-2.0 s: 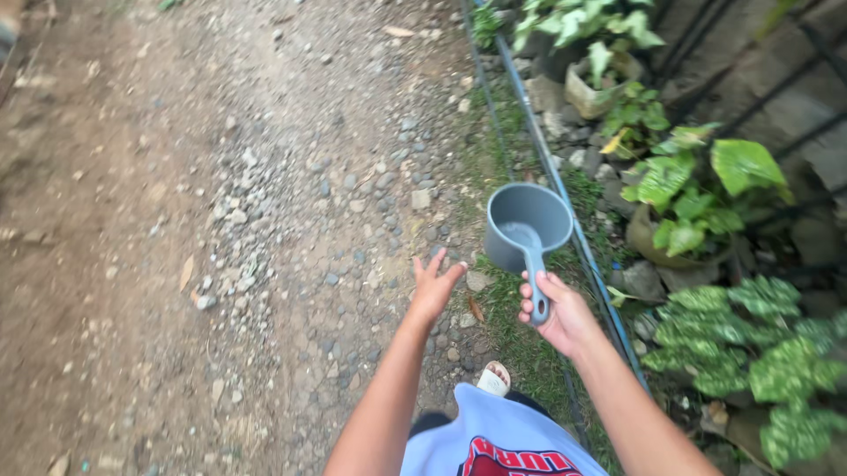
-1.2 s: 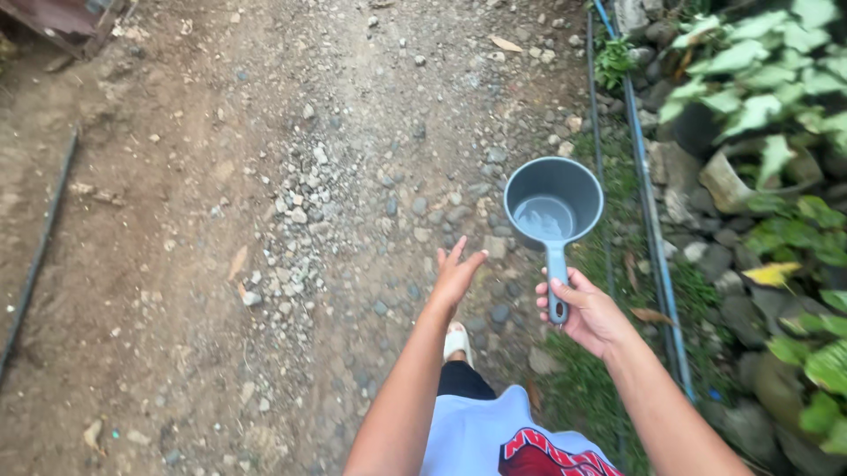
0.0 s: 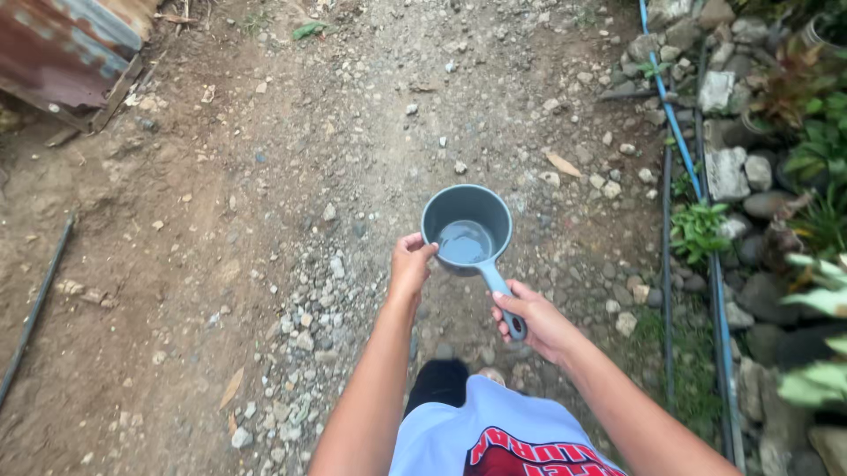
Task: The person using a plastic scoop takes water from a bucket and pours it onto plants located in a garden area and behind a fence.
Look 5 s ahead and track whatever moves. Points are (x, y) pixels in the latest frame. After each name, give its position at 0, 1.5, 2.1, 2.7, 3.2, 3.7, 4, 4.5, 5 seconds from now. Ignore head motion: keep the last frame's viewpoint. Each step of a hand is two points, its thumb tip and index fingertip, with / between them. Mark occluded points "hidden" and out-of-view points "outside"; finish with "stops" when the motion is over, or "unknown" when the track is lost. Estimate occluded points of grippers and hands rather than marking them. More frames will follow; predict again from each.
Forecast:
grey plastic scoop: (468, 238) outside outside outside outside outside outside outside outside
left hand: (435, 247)/(426, 238) outside outside outside outside outside outside outside outside
right hand: (498, 296)/(495, 297) outside outside outside outside outside outside outside outside

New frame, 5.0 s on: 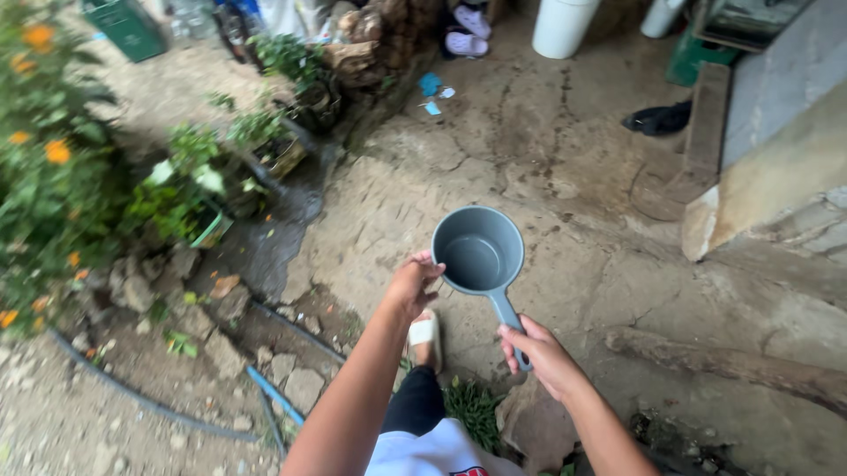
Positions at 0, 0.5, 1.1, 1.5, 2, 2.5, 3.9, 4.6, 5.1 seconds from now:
grey plastic scoop: (479, 258) (535, 119) (621, 28) outside outside outside outside (564, 7) outside
left hand: (440, 269)/(435, 254) (504, 133)/(497, 103) (578, 42)/(573, 30) outside outside outside outside outside outside
right hand: (504, 328)/(500, 335) (548, 163)/(543, 175) (647, 60)/(639, 71) outside/(654, 5) outside outside outside (576, 11)/(576, 15) outside

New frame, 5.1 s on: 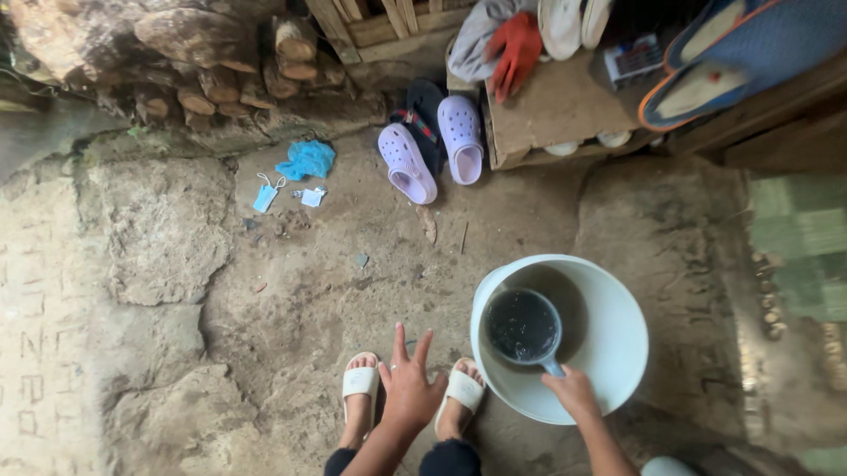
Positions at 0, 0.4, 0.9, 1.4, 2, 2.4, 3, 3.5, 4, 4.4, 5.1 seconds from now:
grey plastic scoop: (524, 329) (556, 362) (487, 360) (165, 430) outside outside outside outside outside outside hidden
left hand: (445, 378)/(428, 333) (444, 393)/(421, 348) (360, 384)/(362, 384) (132, 474)/(156, 456) outside outside outside outside outside outside outside
right hand: (542, 374)/(548, 373) (577, 421)/(580, 419) (525, 437)/(527, 418) outside outside outside outside outside outside outside unknown

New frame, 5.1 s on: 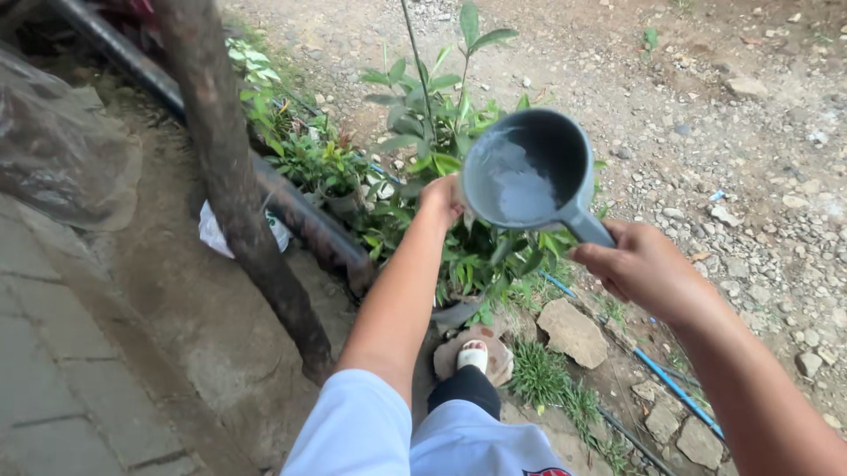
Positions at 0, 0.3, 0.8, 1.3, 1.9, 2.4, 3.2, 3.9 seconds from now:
grey plastic scoop: (531, 175) (507, 71) (507, 2) outside outside (460, 42) (462, 57) (606, 41)
left hand: (459, 168)/(460, 173) (446, 136)/(446, 144) (478, 89)/(475, 101) (503, 110)/(497, 113) (432, 65)/(445, 69) (441, 132)/(435, 140) (448, 132)/(450, 143) (559, 128)/(565, 136)
right hand: (571, 250)/(572, 260) (552, 145)/(547, 152) (544, 66)/(552, 71) (567, 58)/(576, 66) (518, 35)/(529, 47) (493, 91)/(510, 97) (496, 107)/(511, 113) (632, 104)/(650, 113)

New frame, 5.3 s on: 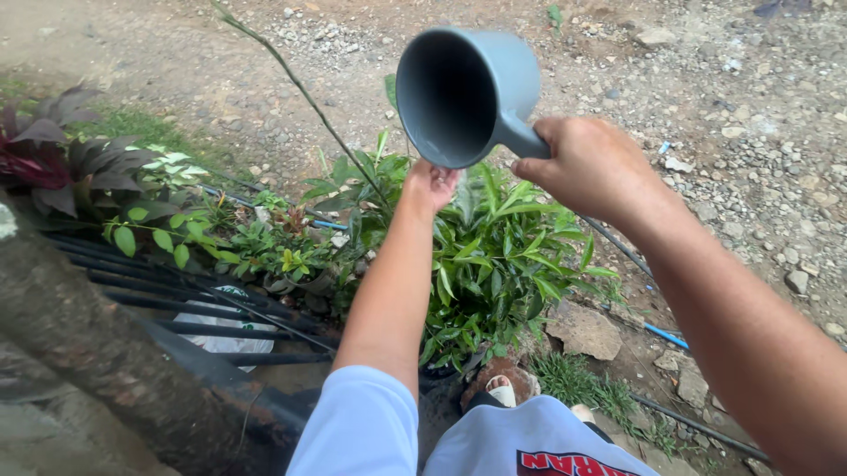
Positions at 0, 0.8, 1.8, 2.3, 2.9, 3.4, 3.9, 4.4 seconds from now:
grey plastic scoop: (470, 99) (471, 132) (538, 168) (461, 167) (429, 166) (452, 170) (615, 284) (708, 447)
left hand: (440, 144)/(450, 148) (456, 184)/(463, 203) (519, 211)/(520, 220) (443, 195)/(448, 201) (423, 218)/(424, 221) (428, 226)/(389, 229) (446, 272)/(423, 283) (537, 350)/(517, 345)
right hand: (515, 171)/(539, 164) (530, 203)/(551, 199) (595, 245)/(614, 242) (524, 248)/(538, 232) (493, 252)/(510, 241) (503, 263)/(521, 252) (644, 354)/(653, 369) outside

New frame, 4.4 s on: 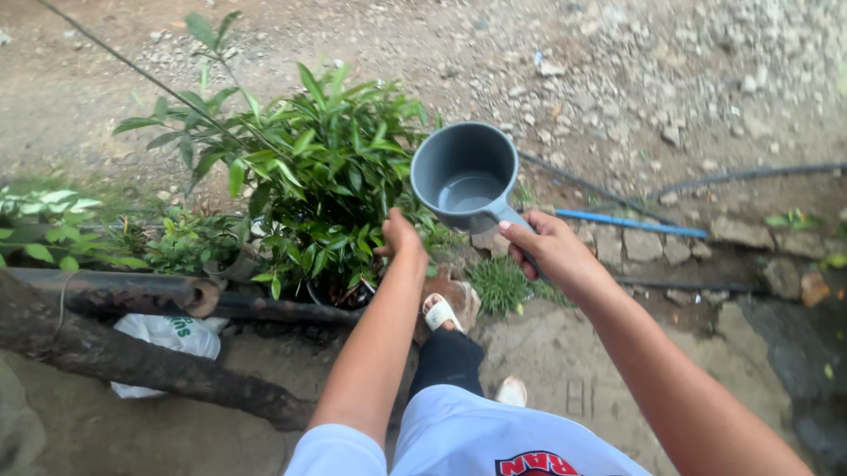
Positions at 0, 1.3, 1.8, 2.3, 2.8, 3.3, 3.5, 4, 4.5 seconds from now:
grey plastic scoop: (467, 178) outside outside outside outside outside outside outside outside
left hand: (392, 208)/(387, 219) (751, 457)/(730, 428) outside outside outside outside outside outside outside
right hand: (504, 227)/(510, 240) outside outside outside outside outside outside outside outside

